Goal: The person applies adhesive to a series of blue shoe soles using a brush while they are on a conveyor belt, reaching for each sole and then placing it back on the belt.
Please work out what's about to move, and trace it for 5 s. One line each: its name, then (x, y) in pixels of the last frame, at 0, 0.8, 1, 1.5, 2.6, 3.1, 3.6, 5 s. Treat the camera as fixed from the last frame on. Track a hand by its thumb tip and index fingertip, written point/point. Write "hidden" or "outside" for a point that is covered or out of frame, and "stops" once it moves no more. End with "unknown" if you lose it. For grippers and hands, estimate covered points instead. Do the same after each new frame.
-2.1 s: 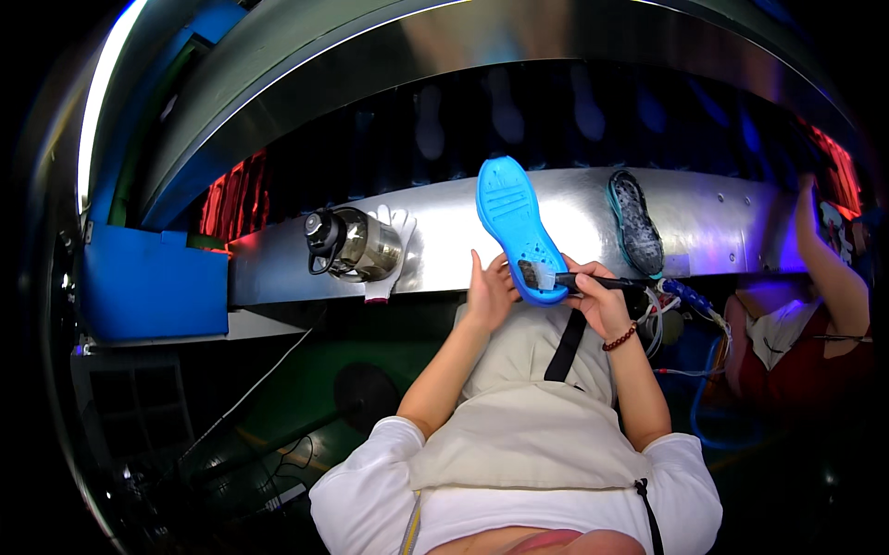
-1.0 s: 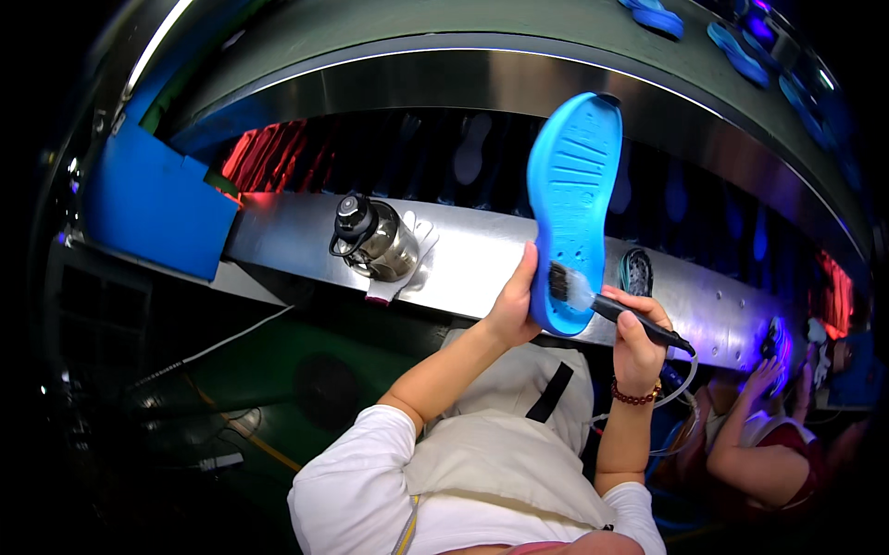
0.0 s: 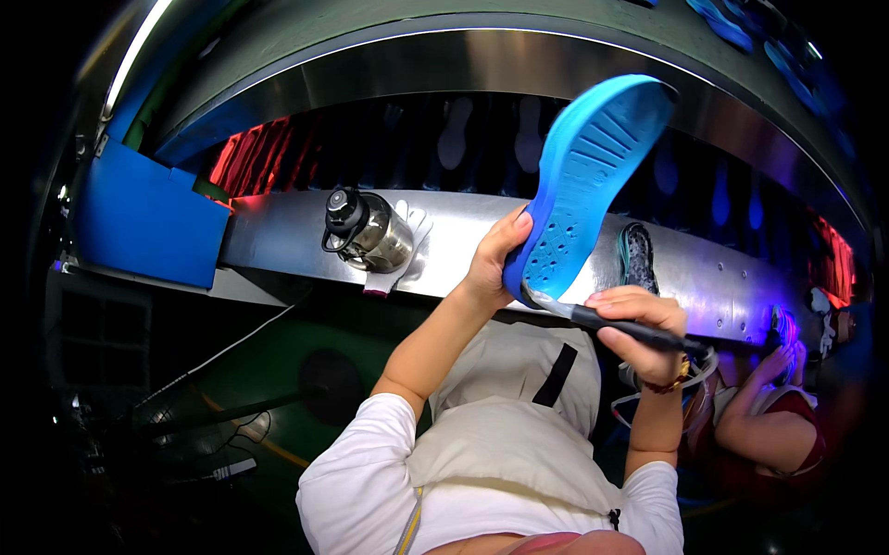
blue shoe sole: (581, 191) (578, 291) (567, 289) (537, 255) (520, 217) (516, 198) (568, 176) (576, 288)
black-handled glue brush with tube: (608, 323) (606, 352) (621, 332) (634, 353) (602, 294) (618, 302) (610, 292) (625, 338)
left hand: (523, 210)/(563, 206) (555, 258)/(569, 275) (540, 250)/(556, 270) (483, 182)/(532, 228) (442, 189)/(528, 170) (425, 154)/(534, 142) (505, 195)/(557, 188) (559, 241)/(568, 269)
right hand: (600, 334)/(601, 311) (607, 354)/(595, 350) (616, 345)/(610, 329) (617, 361)/(615, 342) (598, 297)/(598, 278) (612, 314)/(610, 295) (606, 298)/(607, 275) (625, 342)/(613, 329)

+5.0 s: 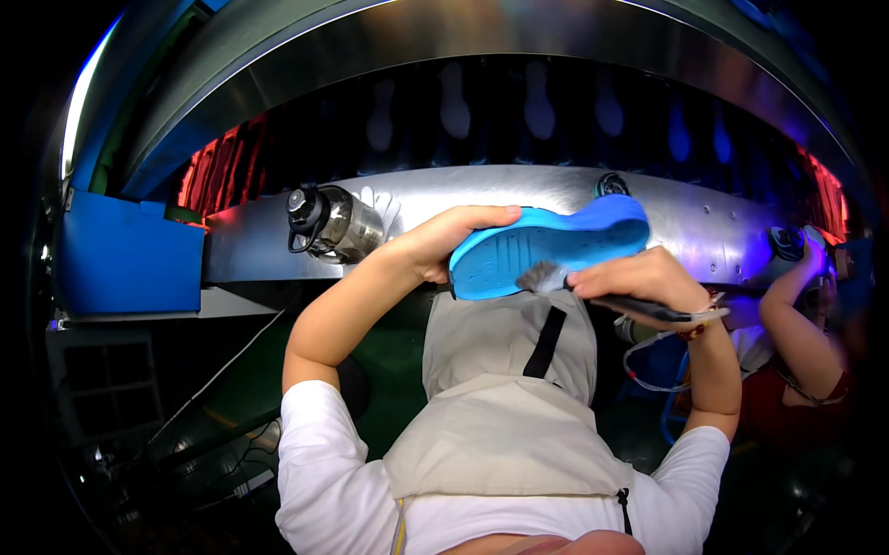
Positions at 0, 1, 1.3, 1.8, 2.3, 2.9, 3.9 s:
blue shoe sole: (547, 250) (540, 197) (529, 183) (517, 186) (511, 192) (456, 123) outside
black-handled glue brush with tube: (606, 297) (569, 244) (562, 239) (579, 181) (538, 213) (655, 225) (646, 239)
left hand: (518, 204)/(536, 231) (486, 195)/(525, 200) (475, 189)/(515, 186) (473, 194)/(510, 186) (485, 199)/(511, 190) (362, 162)/(412, 134) outside
right hand: (607, 301)/(591, 289) (560, 248)/(553, 235) (552, 241)/(551, 224) (569, 179)/(574, 165) (523, 226)/(536, 194) (708, 232)/(672, 221) (680, 250)/(654, 236)

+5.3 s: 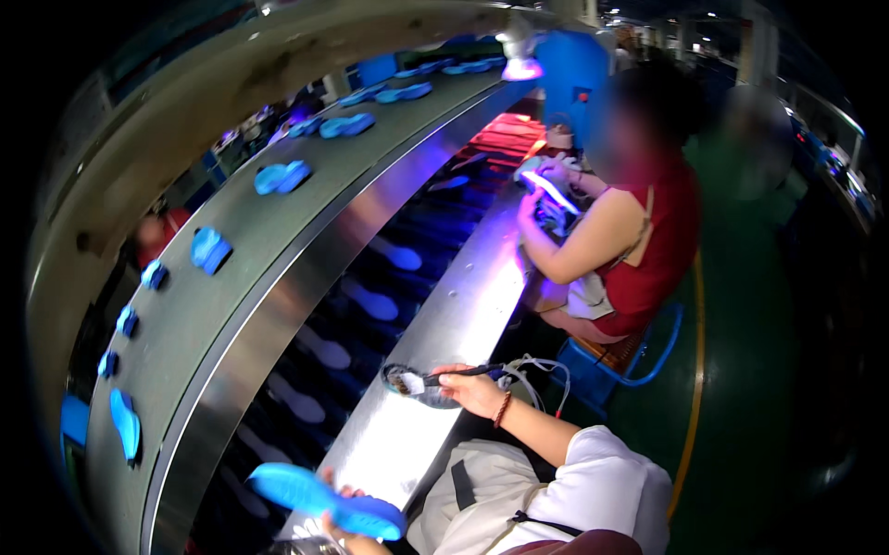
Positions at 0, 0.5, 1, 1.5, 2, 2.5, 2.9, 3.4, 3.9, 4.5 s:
blue shoe sole: (326, 502) (376, 470) (368, 467) (372, 474) (319, 481) (300, 481) (291, 448) (373, 453) (377, 476) (347, 485)
black-handled glue brush with tube: (442, 377) (378, 430) (368, 466) (376, 458) (380, 461) (391, 453) (378, 458) (413, 478) (408, 463) (400, 448)
left hand: (327, 512)/(325, 470) (335, 492)/(375, 450) (335, 486)/(359, 448) (326, 491)/(355, 448) (294, 515)/(314, 457) (272, 517)/(295, 457) (282, 499)/(306, 450) (338, 478)/(362, 456) (329, 487)/(360, 475) (309, 490)/(335, 455)
right hand: (444, 379)/(435, 372) (380, 428)/(369, 426) (366, 473)/(358, 465) (373, 471)/(360, 468) (385, 469)/(369, 469) (398, 463)/(379, 459) (386, 456)/(371, 453) (424, 491)/(404, 494) (417, 471)/(398, 474) (402, 458)/(390, 453)

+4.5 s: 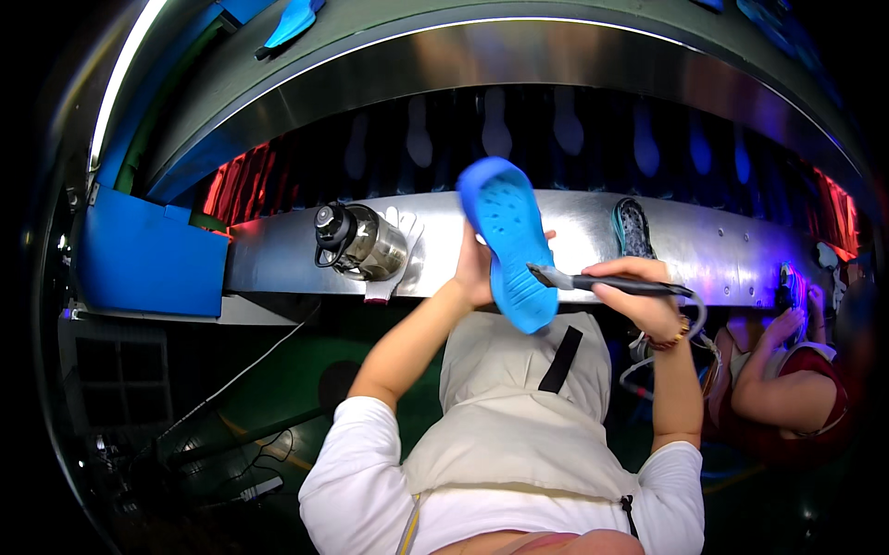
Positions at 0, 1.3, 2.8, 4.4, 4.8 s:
blue shoe sole: (510, 244) (546, 195) (539, 274) (537, 230) (535, 221)
black-handled glue brush with tube: (606, 283) (586, 286) (619, 312) (598, 226) (549, 269)
left hand: (471, 208)/(533, 210) (482, 221)/(543, 205) (510, 244)/(526, 255) (501, 226)/(527, 228) (491, 218)/(526, 216)
right hand: (597, 292)/(592, 274) (593, 290)/(582, 271) (616, 320)/(599, 310) (584, 223)/(593, 209) (530, 278)/(548, 253)

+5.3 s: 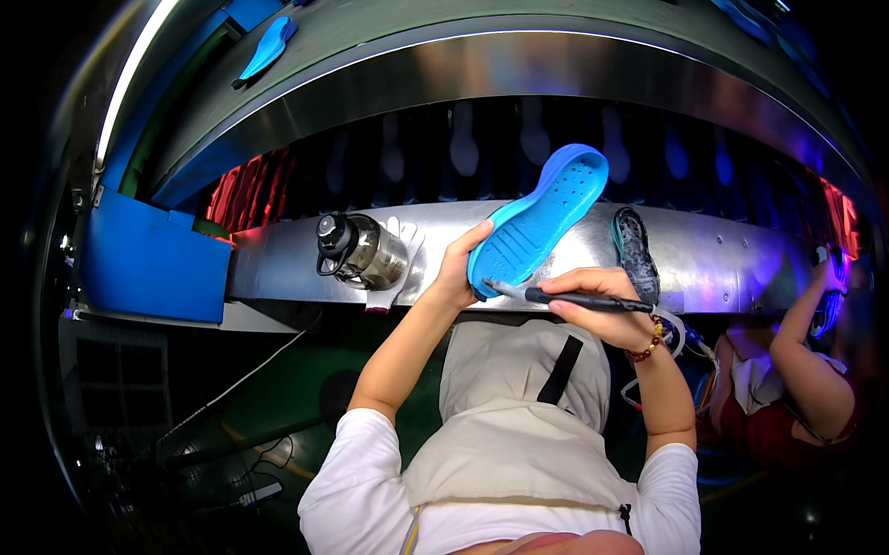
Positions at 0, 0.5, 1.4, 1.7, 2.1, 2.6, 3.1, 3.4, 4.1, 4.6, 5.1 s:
blue shoe sole: (539, 222) (538, 210) (448, 136) (299, 9) stops
black-handled glue brush with tube: (567, 297) (548, 281) (670, 256) (641, 239) (651, 257) (660, 295) (659, 307) (649, 309) (643, 303) (614, 212) (632, 216)
left hand: (490, 220)/(523, 218) (493, 218)/(516, 214) (355, 172)/(415, 144) (281, 61)/(321, 37) (463, 20)/(428, 15) outside (492, 4)/outside (495, 9)/outside (506, 13)/outside (520, 32)/(494, 16) (505, 35)/(479, 15)
right hand: (554, 302)/(545, 284) (536, 272)/(536, 258) (669, 274)/(676, 255) (636, 261)/(638, 256) (641, 262)/(647, 253) (656, 290)/(664, 280) (648, 299)/(661, 286) (636, 298)/(648, 288) (630, 291)/(637, 279) (606, 218)/(612, 204) (618, 215)/(624, 200)

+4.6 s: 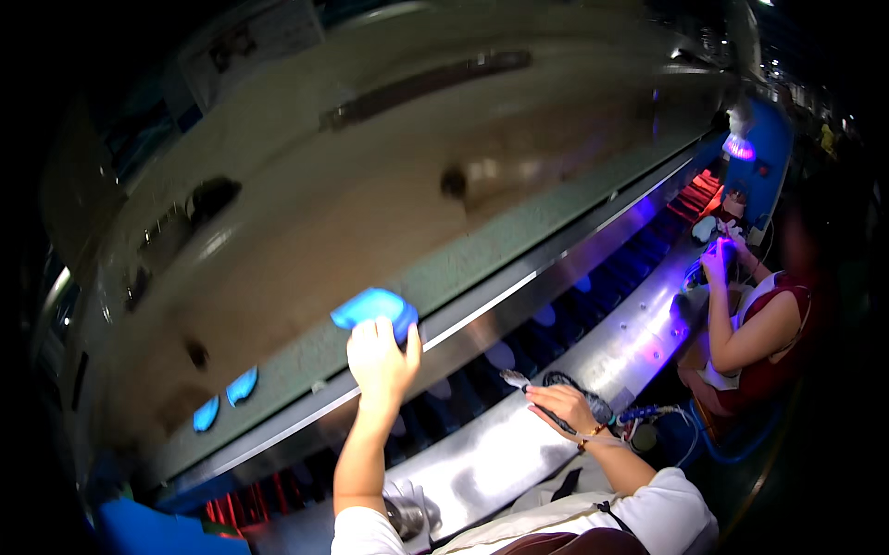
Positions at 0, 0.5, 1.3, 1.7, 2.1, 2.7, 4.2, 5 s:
blue shoe sole: (375, 312) (373, 313) (370, 314) (366, 317) (364, 329) (458, 495) (531, 490) (498, 478)
black-handled glue brush with tube: (539, 402) (551, 396) (591, 405) (590, 403) (598, 406) (609, 411) (581, 483) (598, 473)
left hand: (413, 330)/(390, 325) (406, 339)/(381, 331) (380, 329)/(367, 326) (383, 324)/(372, 326) (364, 329)/(361, 334) (443, 503)/(472, 463) (466, 494)/(520, 455) (428, 498)/(486, 444)
right hand: (536, 409)/(535, 399) (543, 402)/(540, 391) (582, 409)/(578, 398) (587, 409)/(582, 396) (600, 406)/(591, 397) (608, 414)/(602, 403) (577, 491)/(563, 487) (597, 485)/(584, 479)

